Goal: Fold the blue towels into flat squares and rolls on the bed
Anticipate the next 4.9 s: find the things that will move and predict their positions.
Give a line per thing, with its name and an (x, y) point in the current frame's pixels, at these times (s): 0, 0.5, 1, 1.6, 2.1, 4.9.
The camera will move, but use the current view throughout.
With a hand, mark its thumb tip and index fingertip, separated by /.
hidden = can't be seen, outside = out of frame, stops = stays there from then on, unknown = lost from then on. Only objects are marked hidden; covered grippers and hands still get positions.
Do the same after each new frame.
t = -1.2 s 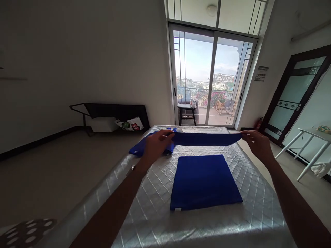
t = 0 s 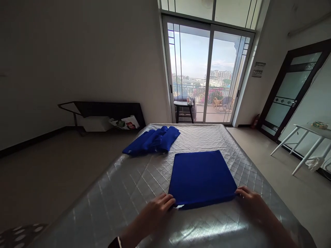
blue folded towel: (201, 177) (202, 177) (208, 191) (207, 131) (205, 135) (202, 139)
left hand: (170, 203)/(176, 205) (164, 199)/(174, 197) (153, 189)/(161, 180) (184, 110)/(184, 111) (188, 144)/(191, 144) (171, 232)/(179, 223)
right hand: (240, 193)/(233, 194) (239, 191)/(234, 187) (269, 188)/(257, 177) (234, 114)/(232, 115) unknown

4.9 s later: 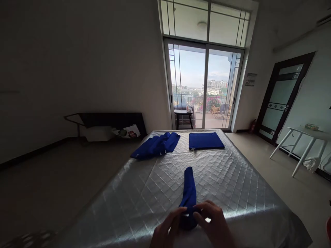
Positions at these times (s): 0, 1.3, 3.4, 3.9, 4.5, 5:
blue towel with white tag: (189, 196) (188, 196) hidden (182, 162) (187, 172) (188, 185)
left hand: (180, 214)/(185, 210) (180, 208)/(180, 216) unknown
right hand: (192, 213)/(190, 209) (187, 225)/(188, 203) unknown

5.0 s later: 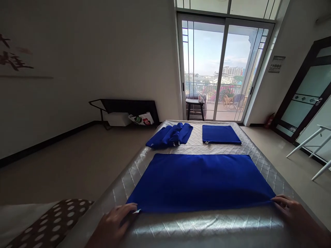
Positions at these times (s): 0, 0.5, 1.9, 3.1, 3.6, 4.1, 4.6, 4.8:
left hand: (134, 214)/(137, 210) (170, 162)/(170, 157) (167, 161)/(164, 154) stops
right hand: (272, 201)/(271, 204) (206, 165)/(205, 160) (218, 157)/(218, 152) (244, 159)/(246, 155) (204, 162)/(203, 156) (239, 160)/(240, 154) (245, 160)/(247, 155) (231, 158)/(230, 152)

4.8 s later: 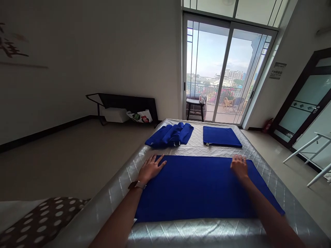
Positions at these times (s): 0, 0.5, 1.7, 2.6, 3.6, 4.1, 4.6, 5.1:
right hand: (232, 161)/(231, 155) (214, 164)/(214, 157) (188, 164)/(191, 156) (229, 162)/(232, 156) (210, 173)/(212, 167) (178, 180)/(182, 167) (237, 164)/(240, 160) (241, 161)/(243, 156)

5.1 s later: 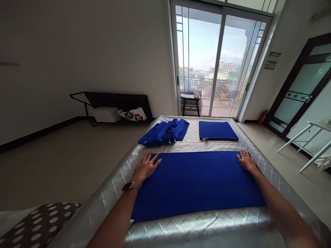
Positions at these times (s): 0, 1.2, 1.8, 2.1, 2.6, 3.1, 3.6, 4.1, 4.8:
right hand: (238, 154)/(240, 149) (242, 156)/(245, 150) (231, 154)/(229, 148) (196, 161)/(196, 154) (240, 155)/(241, 150) stops

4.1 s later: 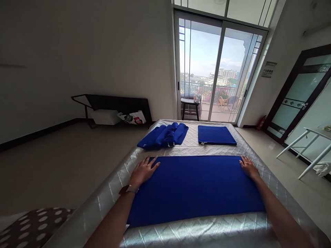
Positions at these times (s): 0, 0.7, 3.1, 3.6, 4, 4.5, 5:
left hand: (158, 162)/(155, 155) (158, 162)/(155, 155) (172, 159)/(170, 152) (183, 167)/(183, 161) (152, 163)/(149, 157) stops
right hand: (240, 160)/(240, 155) (240, 160)/(240, 155) (237, 159)/(238, 154) (237, 159)/(239, 154) (238, 160)/(239, 155) (170, 165)/(174, 157) (227, 162)/(229, 157)

